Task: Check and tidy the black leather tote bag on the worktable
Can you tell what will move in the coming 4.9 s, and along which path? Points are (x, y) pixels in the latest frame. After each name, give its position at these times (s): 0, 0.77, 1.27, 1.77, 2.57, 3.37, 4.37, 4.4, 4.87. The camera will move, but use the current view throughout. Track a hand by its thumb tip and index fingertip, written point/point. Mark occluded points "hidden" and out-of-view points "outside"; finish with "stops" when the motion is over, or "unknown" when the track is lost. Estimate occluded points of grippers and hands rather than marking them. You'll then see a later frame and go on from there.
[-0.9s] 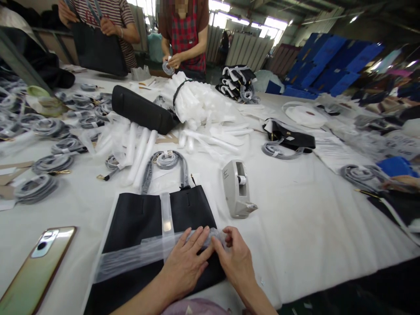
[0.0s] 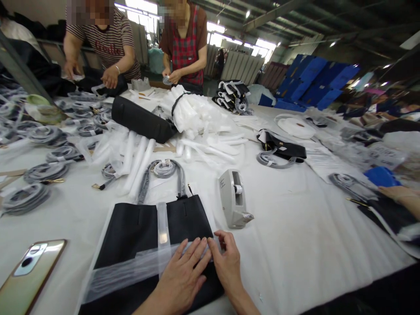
piece of clear tape: hidden hidden (253, 227) (247, 236) (222, 264) (212, 248) hidden hidden hidden
right hand: (211, 238)/(213, 234) (242, 200)/(241, 208) (255, 228)/(254, 236) (246, 231)/(246, 238) (222, 261)/(230, 272) (211, 247)/(217, 252) (222, 242)/(217, 237) (222, 243)/(218, 239) (220, 240)/(213, 239)

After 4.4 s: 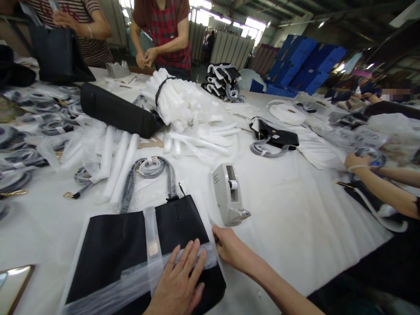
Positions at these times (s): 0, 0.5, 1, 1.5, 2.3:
black tote bag with plastic band: (146, 260) (147, 261) (148, 255) (155, 231) (154, 249)
left hand: (203, 281)/(206, 253) (202, 282)/(204, 251) (199, 283)/(195, 247) (189, 206)/(186, 198) (199, 200)/(199, 202)
right hand: (220, 246)/(215, 243) (218, 243)/(210, 242) (199, 233)/(208, 212) (199, 202)/(200, 212) (202, 220)/(202, 214)

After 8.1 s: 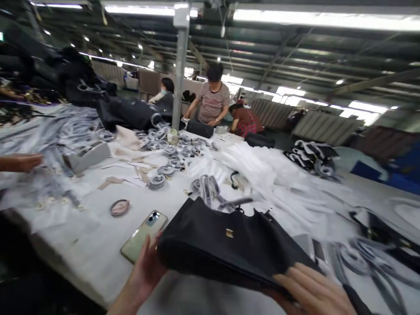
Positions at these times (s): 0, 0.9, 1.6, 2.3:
black leather tote bag with gold clasp: (233, 247) (223, 282) (223, 277) (222, 281)
left hand: (153, 232)/(167, 228) (159, 254)/(157, 241) (205, 311)/(203, 287) (208, 276)/(206, 271)
right hand: (271, 289)/(273, 282) (250, 249)/(246, 251) (222, 229)/(224, 236) (224, 260)/(229, 267)

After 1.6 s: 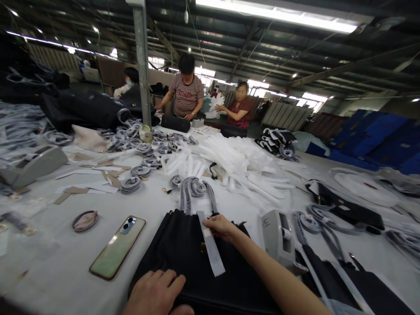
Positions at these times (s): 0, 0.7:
left hand: (187, 302)/(185, 280) (187, 268)/(187, 264)
right hand: (203, 220)/(205, 226) (206, 249)/(210, 254)

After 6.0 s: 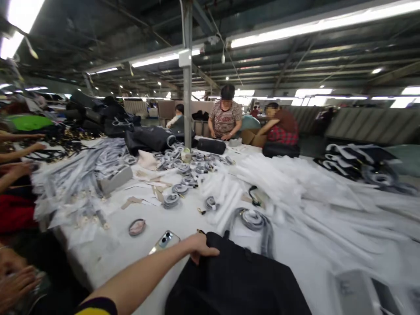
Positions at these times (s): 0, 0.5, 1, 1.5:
black leather tote bag with gold clasp: (236, 284) (238, 279) (235, 305) (232, 307)
left hand: (219, 255)/(208, 258) (216, 245)/(211, 248) (213, 239)/(206, 245) (205, 236)/(202, 245)

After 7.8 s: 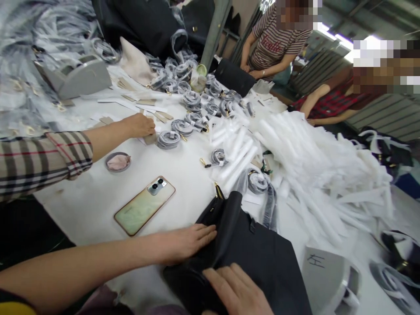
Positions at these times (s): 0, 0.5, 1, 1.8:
black leather tote bag with gold clasp: (243, 262) (250, 294) (250, 297) (235, 269)

